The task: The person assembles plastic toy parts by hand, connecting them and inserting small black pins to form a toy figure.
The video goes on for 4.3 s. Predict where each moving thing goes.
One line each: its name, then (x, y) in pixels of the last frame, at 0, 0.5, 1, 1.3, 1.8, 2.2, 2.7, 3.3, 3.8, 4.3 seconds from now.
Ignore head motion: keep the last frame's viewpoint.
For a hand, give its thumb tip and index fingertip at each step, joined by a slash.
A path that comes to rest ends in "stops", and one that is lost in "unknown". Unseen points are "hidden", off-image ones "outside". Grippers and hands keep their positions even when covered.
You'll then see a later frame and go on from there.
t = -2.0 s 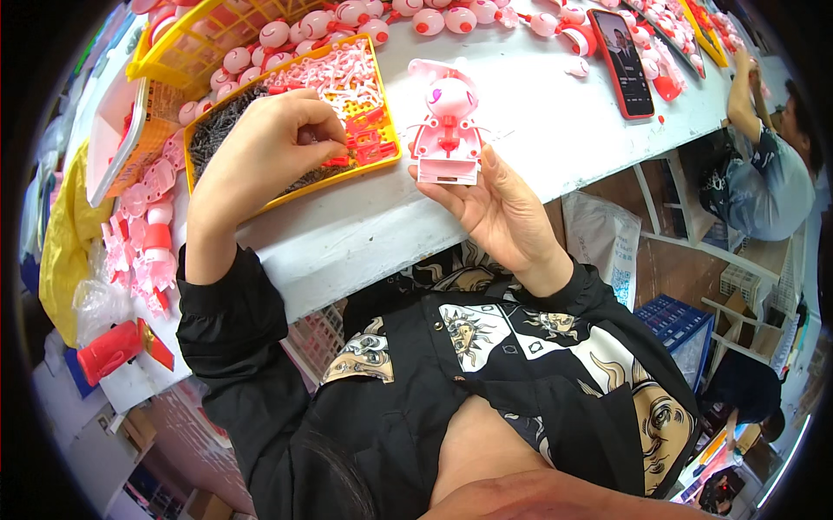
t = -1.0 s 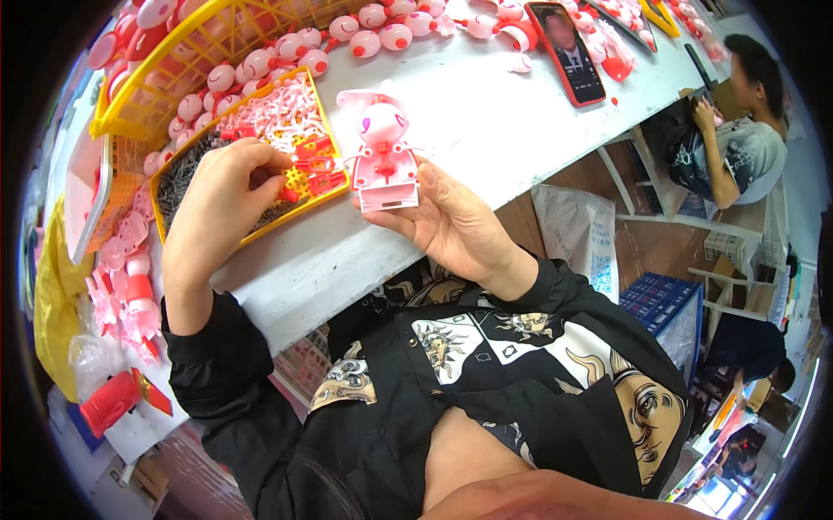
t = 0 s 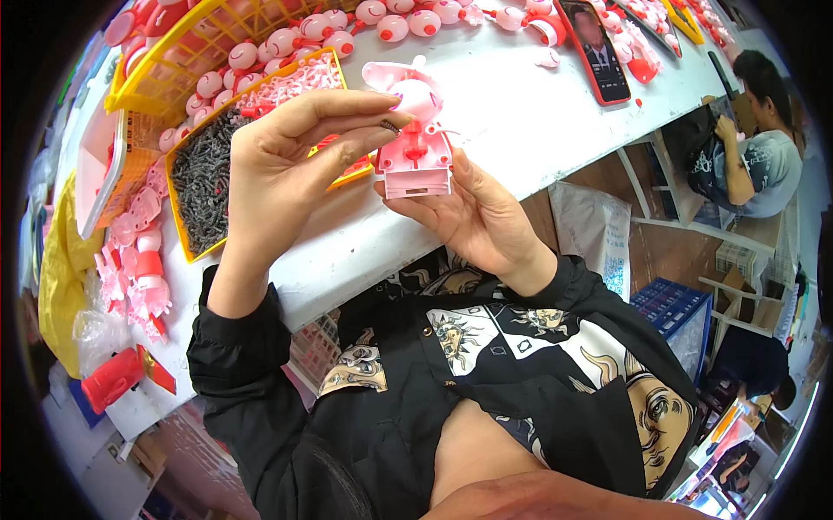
pink and red pig toy half with face and arms: (414, 135) (418, 136) (421, 145) (421, 146) (482, 123) (487, 128) (459, 128) (393, 164) (387, 163) (382, 166)
pink and red pig toy cover shell: (150, 264) (150, 264) (150, 264) (150, 264) (150, 264) (150, 264) (150, 264) (149, 286) (264, 219) (272, 218)
small black spring pin: (388, 126) (408, 148) (411, 152) (417, 159) (483, 129) (486, 133) (461, 139) (393, 182) (384, 185) (379, 189)
left hand: (368, 142)/(383, 98) (382, 158)/(405, 128) (391, 166)/(427, 111) (375, 160)/(404, 88) (217, 55)/(221, 12) (133, 125)/(130, 88) (111, 328)/(104, 315) (156, 293)/(135, 290) (278, 242)/(242, 222) (290, 241)/(249, 214)
right hand: (460, 148)/(408, 131) (459, 150)/(408, 132) (457, 155)/(412, 140) (465, 164)/(408, 145) (517, 147)/(462, 116) (521, 148)/(466, 122) (504, 151)/(436, 132) (428, 188)/(383, 170) (432, 193)/(369, 163) (424, 195)/(367, 168)

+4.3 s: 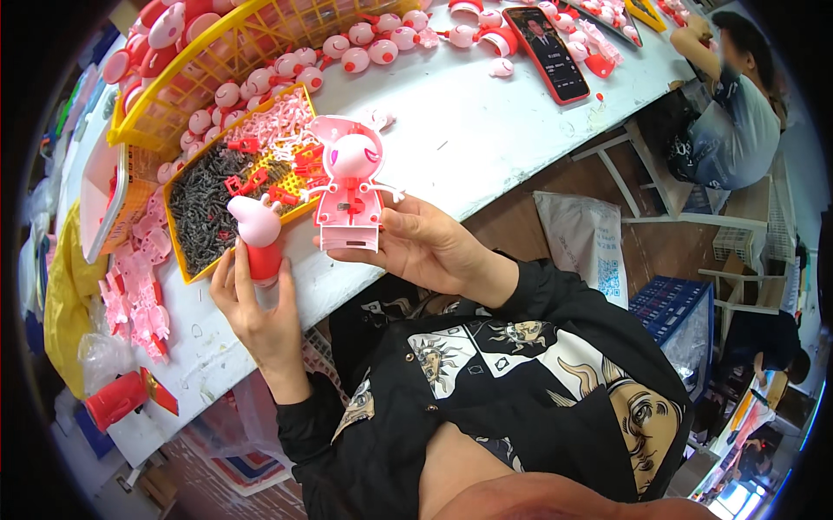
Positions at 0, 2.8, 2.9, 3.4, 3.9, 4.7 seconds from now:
pink and red pig toy half with face and arms: (350, 186) (334, 183) (335, 183) (326, 186) (286, 204) (283, 199)
pink and red pig toy cover shell: (260, 242) (261, 225) (262, 225) (249, 226) (230, 223) (247, 207)
left hand: (279, 263)/(240, 238) (295, 260)/(240, 239) (291, 259)/(240, 238) (294, 278)/(232, 243) (259, 291)/(219, 240) (265, 274)/(231, 231)
right hand: (387, 207)/(340, 189) (364, 210)/(324, 175) (365, 210)/(326, 175) (343, 227)/(323, 183) (300, 265)/(292, 199) (292, 263)/(288, 195)

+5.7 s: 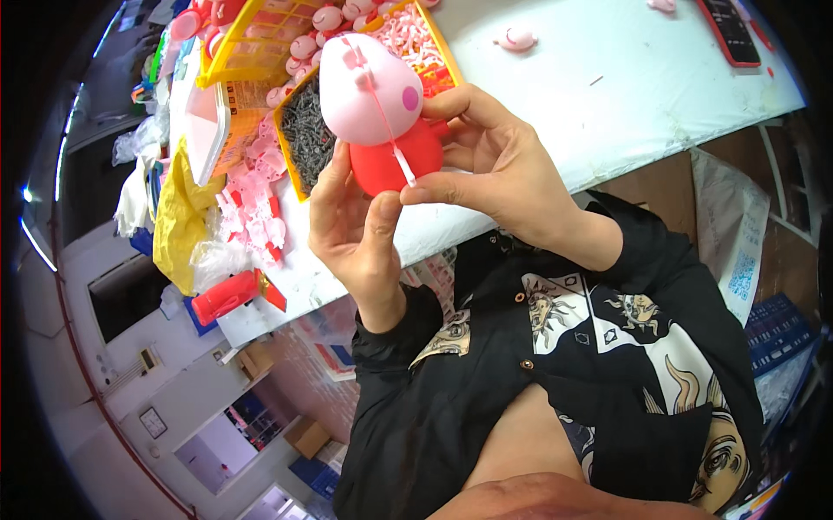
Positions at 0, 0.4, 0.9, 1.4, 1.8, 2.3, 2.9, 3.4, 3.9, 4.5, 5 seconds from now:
pink and red pig toy half with face and arms: (401, 114) (466, 118) (524, 263) (553, 279) (551, 289) (531, 243) (551, 174) (541, 177) (544, 172) (543, 264) (557, 267)
pink and red pig toy cover shell: (361, 120) (428, 113) (516, 253) (549, 271) (548, 281) (517, 232) (530, 170) (524, 176) (525, 177) (542, 256) (555, 260)
left hand: (385, 197)/(338, 144) (437, 198)/(403, 142) (516, 289)/(498, 237) (550, 302)/(543, 261) (549, 309)/(546, 274) (521, 291)/(494, 229) (555, 239)/(518, 164) (551, 233)/(522, 160) (559, 227)/(530, 156) (525, 281)/(519, 236) (551, 278)/(545, 251)
right hand: (412, 196)/(412, 114) (448, 202)/(456, 117) (548, 287)/(542, 201) (568, 290)/(564, 259) (564, 305)/(563, 276) (560, 265)/(539, 200) (579, 130)/(528, 111) (543, 145)/(512, 119) (531, 137)/(501, 125) (537, 283)/(546, 250) (564, 284)/(563, 246)

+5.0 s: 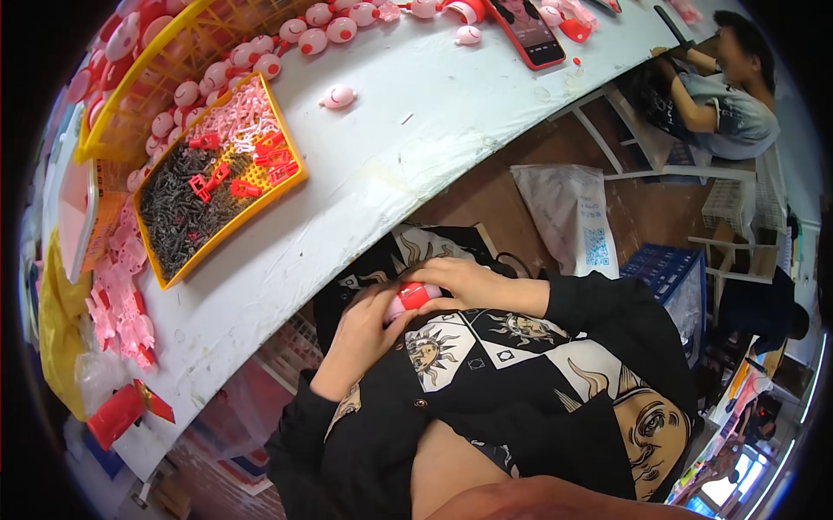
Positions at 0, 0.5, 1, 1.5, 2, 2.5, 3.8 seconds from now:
pink and red pig toy half with face and arms: (411, 299) (414, 294) (414, 296) (409, 292) (390, 264) (306, 154) hidden
pink and red pig toy cover shell: (407, 294) (410, 289) (410, 291) (403, 285) (383, 256) (291, 161) hidden
left hand: (409, 311)/(395, 288) (416, 308)/(405, 290) (416, 308)/(404, 296) (404, 314)/(395, 279) (380, 291)/(368, 249) (321, 207)/(282, 161) unknown
right hand: (424, 313)/(411, 280) (425, 306)/(412, 281) (428, 309)/(413, 284) (431, 304)/(413, 268) (411, 272)/(387, 226) (339, 173)/(317, 124) (349, 163)/(337, 131)

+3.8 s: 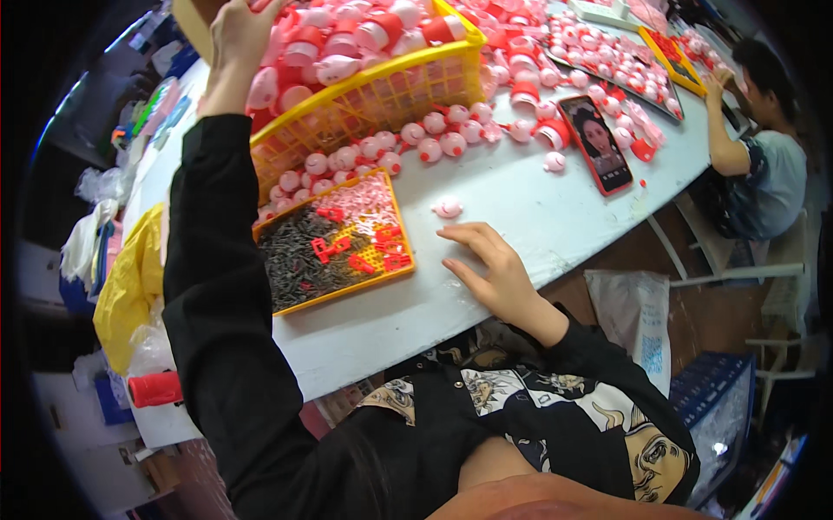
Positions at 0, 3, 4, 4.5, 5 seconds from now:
left hand: outside (453, 337)/(445, 343) stops

